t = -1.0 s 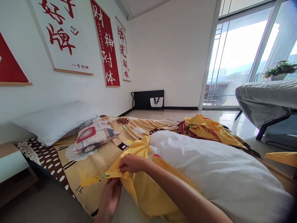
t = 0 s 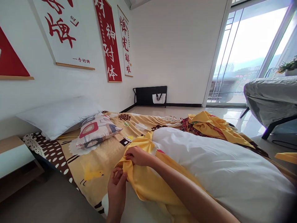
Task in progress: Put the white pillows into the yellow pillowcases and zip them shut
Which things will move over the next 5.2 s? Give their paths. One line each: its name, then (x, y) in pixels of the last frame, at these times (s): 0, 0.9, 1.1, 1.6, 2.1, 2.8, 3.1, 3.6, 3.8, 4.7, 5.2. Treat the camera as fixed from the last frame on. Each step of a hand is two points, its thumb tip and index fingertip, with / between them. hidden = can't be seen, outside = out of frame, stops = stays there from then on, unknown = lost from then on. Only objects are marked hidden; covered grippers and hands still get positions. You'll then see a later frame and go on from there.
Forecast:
yellow pillowcase with cartoon face: (149, 180) (150, 182) (151, 188) (155, 169) (152, 186) (152, 177) (153, 182) (157, 187) (159, 167) (155, 176) (160, 176)
left hand: (126, 171)/(123, 170) (129, 180)/(128, 174) (125, 166)/(128, 158) (128, 169)/(128, 161) (128, 168)/(130, 159) (128, 173)/(132, 170) (127, 173)/(128, 170) (128, 165)/(129, 170) (126, 165)/(127, 169) (118, 166)/(119, 161) (112, 167)/(114, 160)
right hand: (128, 158)/(125, 159) (129, 159)/(130, 163) (130, 165)/(133, 165) (133, 184)/(133, 186) (133, 167)/(133, 171) (132, 157)/(132, 157) (129, 161)/(130, 161) (128, 165)/(128, 164) (130, 167)/(129, 166) (186, 182)/(185, 181) (202, 183)/(207, 183)

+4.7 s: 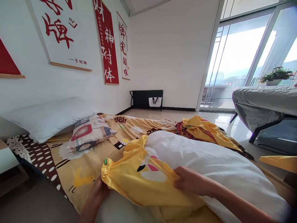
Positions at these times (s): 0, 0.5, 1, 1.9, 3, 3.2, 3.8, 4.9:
yellow pillowcase with cartoon face: (148, 181) (153, 181) (147, 189) (142, 183) (152, 177) (148, 184) (143, 183) (138, 178)
left hand: (111, 171)/(112, 165) (104, 172)/(107, 165) (107, 168)/(105, 172) (110, 173)/(108, 173) (111, 160)/(112, 157) (111, 162)/(113, 158) (106, 168)/(106, 164) (107, 155)/(105, 153)
right hand: (178, 186)/(177, 186) (193, 187)/(198, 187) (125, 163)/(122, 169) (115, 163)/(114, 163) (129, 197)/(130, 198) (119, 219)/outside (170, 174)/(172, 177) (182, 204)/(182, 210)

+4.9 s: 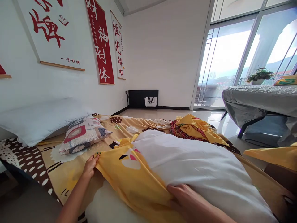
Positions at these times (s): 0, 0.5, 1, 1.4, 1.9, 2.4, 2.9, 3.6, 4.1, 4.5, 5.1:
yellow pillowcase with cartoon face: (132, 177) (139, 172) (138, 173) (139, 171) (138, 173) (136, 179) (134, 181) (130, 176) (128, 173) (148, 138) (130, 140)
white pillow: (197, 173) (197, 173) (197, 173) (197, 173) (197, 173) (197, 173) (197, 173) (187, 165) (192, 164) (213, 163) (217, 170)
left hand: (101, 156)/(99, 154) (103, 157)/(103, 156) (92, 182)/(92, 180) (123, 168)/(124, 173) (117, 175)/(117, 170) (118, 173)/(118, 168) (120, 185)/(112, 177) unknown
right hand: (172, 197)/(173, 203) (153, 160)/(153, 162) (155, 166)/(155, 169) (152, 162)/(149, 161) (152, 161)/(155, 161) (152, 168)/(153, 170) (146, 171)/(150, 174) (155, 138)/(154, 131) (160, 148)/(160, 143) (158, 165)/(151, 154) (138, 148)/(145, 145)

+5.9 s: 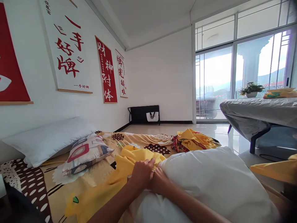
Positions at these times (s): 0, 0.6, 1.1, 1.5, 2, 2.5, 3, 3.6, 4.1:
yellow pillowcase with cartoon face: (125, 170) (127, 174) (139, 152) (156, 167) (153, 166) (149, 169) (152, 174) (150, 180) (154, 168)
white pillow: (200, 186) (203, 190) (215, 167) (233, 184) (230, 186) (233, 192) (243, 205) (244, 207) (226, 199)
left hand: (149, 168)/(151, 164) (156, 175)/(159, 174) (155, 169)/(158, 170) (148, 181)/(146, 180) (142, 147)/(143, 148) (128, 141)/(126, 138) (163, 150)/(164, 145) (158, 149)/(156, 155) (165, 130)/(159, 139)

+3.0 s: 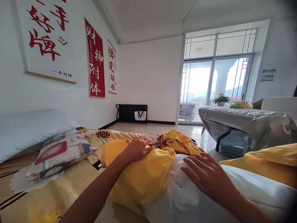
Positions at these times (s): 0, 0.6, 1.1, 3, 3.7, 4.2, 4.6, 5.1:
yellow pillowcase with cartoon face: (139, 173) (136, 180) (143, 167) (135, 161) (144, 168) (141, 162) (142, 163) (145, 165)
white pillow: (213, 195) (215, 197) (200, 190) (204, 178) (198, 167) stops
left hand: (152, 148)/(152, 144) (146, 148)/(144, 154) (156, 129)/(149, 138) (161, 171)/(161, 171) (135, 153)/(135, 158) unknown
right hand: (181, 169)/(179, 161) (175, 184)/(165, 179) (167, 163)/(164, 162) (173, 179)/(162, 177) (148, 150)/(155, 155) (151, 155)/(157, 159) (155, 159)/(152, 156) (152, 156)/(152, 157)

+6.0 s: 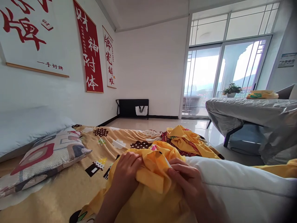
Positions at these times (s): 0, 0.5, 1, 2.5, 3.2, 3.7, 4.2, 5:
yellow pillowcase with cartoon face: (148, 186) (148, 182) (144, 177) (150, 179) (146, 181) stops
left hand: (138, 167)/(144, 162) (137, 175)/(130, 173) (134, 169)/(138, 163) (144, 180)/(141, 178) (143, 178)/(142, 180) (139, 185)/(128, 188) (139, 186)/(127, 200) (138, 176)/(136, 178)
right hand: (169, 168)/(167, 175) (178, 154)/(176, 155) (156, 158)/(154, 141) (159, 168)/(158, 174) (157, 174)/(151, 174) (154, 175)/(153, 179) (168, 162)/(165, 163) (147, 181)/(146, 193)

